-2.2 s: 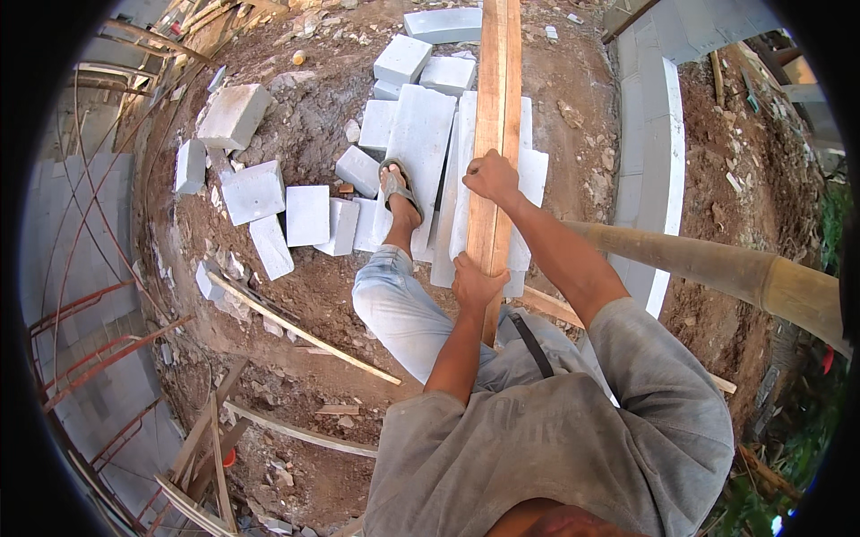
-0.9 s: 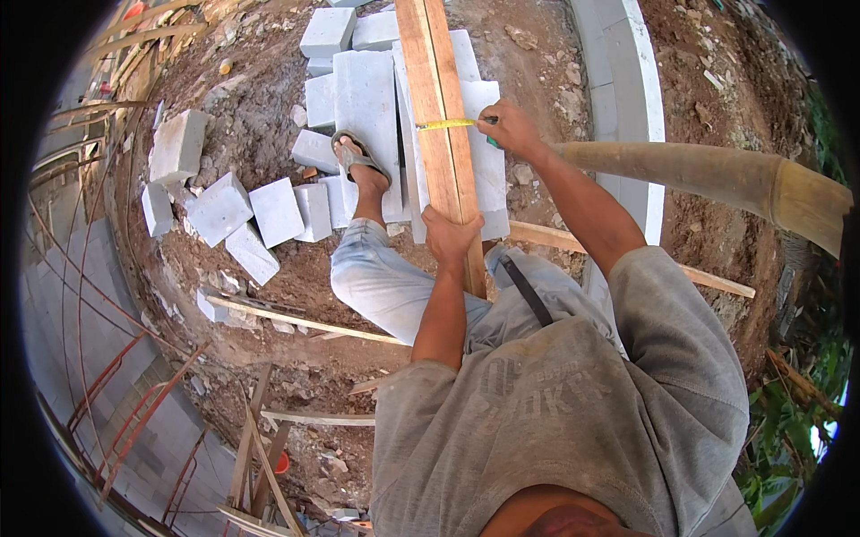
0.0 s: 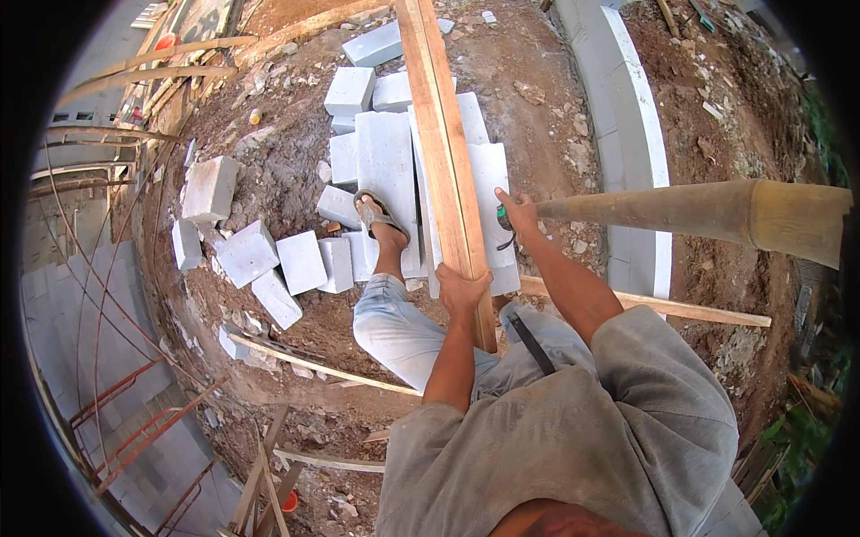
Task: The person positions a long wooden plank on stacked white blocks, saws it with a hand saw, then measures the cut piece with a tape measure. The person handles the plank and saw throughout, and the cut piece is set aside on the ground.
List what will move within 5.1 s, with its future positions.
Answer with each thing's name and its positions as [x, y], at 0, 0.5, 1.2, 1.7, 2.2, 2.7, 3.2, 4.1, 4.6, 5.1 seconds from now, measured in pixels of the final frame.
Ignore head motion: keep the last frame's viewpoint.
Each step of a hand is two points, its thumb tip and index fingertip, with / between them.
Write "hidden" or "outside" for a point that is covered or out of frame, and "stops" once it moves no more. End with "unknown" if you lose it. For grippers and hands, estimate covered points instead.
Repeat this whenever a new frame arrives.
pair of wooden planks: [445, 161] [440, 168] [442, 184] [449, 245] [463, 250] [468, 228] [487, 271] [459, 291] [428, 266] [441, 294]
left hand: [489, 274]/[447, 268] [485, 270]/[445, 266] [476, 268]/[428, 260] [476, 285]/[418, 264] [468, 277]/[453, 269] [486, 274]/[478, 267] [441, 202]/[463, 189] [436, 268]/[464, 243] [381, 210]/[422, 191] [397, 252]/[420, 220]
right hand: [494, 193]/[509, 193] [476, 220]/[506, 190] [450, 326]/[478, 286] [442, 344]/[468, 302] [464, 348]/[480, 302] [468, 375]/[518, 312] [533, 361]/[513, 316] [478, 398]/[496, 335] [400, 405]/[457, 305] [404, 427]/[457, 334]

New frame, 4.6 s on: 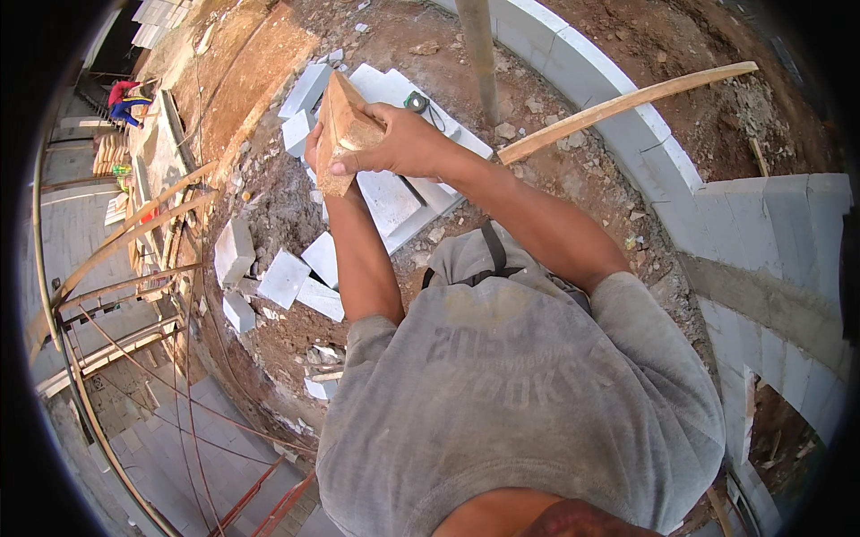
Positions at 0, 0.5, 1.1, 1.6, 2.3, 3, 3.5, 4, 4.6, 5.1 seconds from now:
pair of wooden planks: [344, 118] [350, 116] [360, 123] [381, 133] [379, 127] [413, 134] [451, 167] [560, 101] [661, 95] [662, 74]
left hand: [313, 125]/[336, 105] [324, 126]/[338, 113] [341, 123]/[360, 114] [396, 140]/[403, 141] [446, 153]/[441, 152] [378, 128]/[404, 124] [447, 168]/[490, 155] [634, 149]/[649, 159] [657, 89]/[670, 97] [677, 64]/[658, 65]
right hand: [339, 174]/[365, 115] [331, 166]/[367, 122] [348, 168]/[381, 119] [434, 191]/[454, 164] [456, 230]/[470, 158] [512, 262]/[516, 195] [624, 286]/[645, 240] [651, 253]/[672, 232] [700, 256]/[721, 236] [720, 233]/[742, 205]

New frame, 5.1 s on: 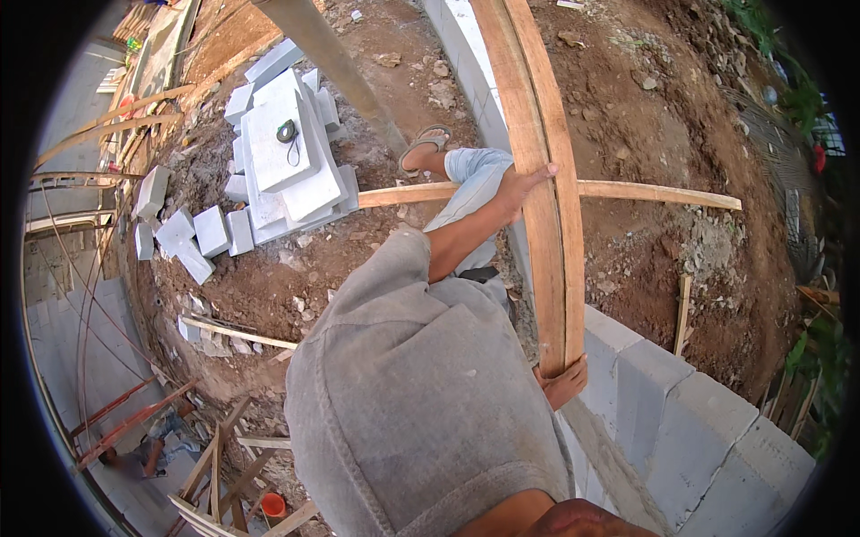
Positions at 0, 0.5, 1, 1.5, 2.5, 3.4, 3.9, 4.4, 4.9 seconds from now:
pair of wooden planks: [546, 175] [514, 116] [426, 72] [390, 37] outside outside [273, 36] [281, 39] [281, 39]
left hand: [555, 170]/[547, 163] [519, 86]/[520, 99] [415, 35]/[424, 48] [374, 16]/[379, 32] outside outside outside outside outside
right hand: [541, 368]/[585, 354] [529, 284]/[575, 259] [534, 101]/[548, 59] [514, 26]/outside outside outside [312, 4]/outside [334, 4]/[342, 6] outside

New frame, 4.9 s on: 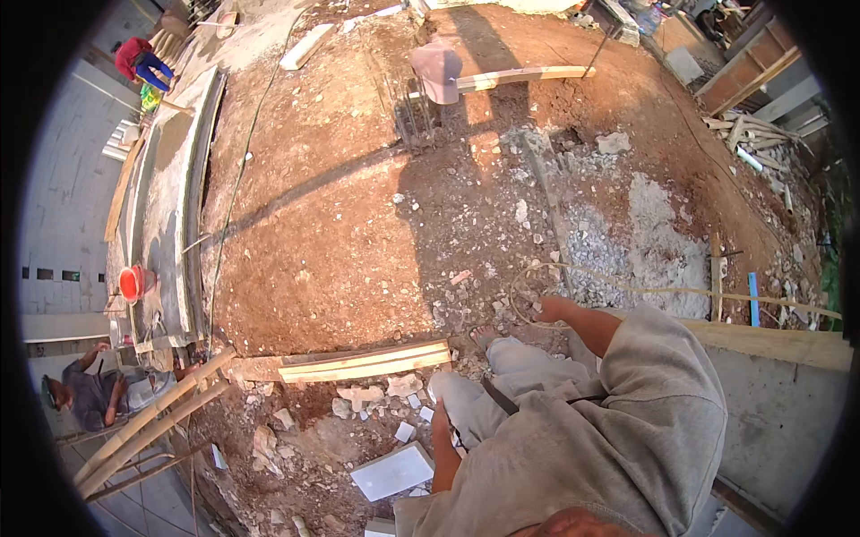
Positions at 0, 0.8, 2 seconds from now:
left hand: [438, 397]/[447, 402] [400, 267]/[398, 276] [566, 105]/[562, 108]
right hand: [535, 320]/[541, 304] [513, 285]/[490, 297] [679, 143]/[675, 151]

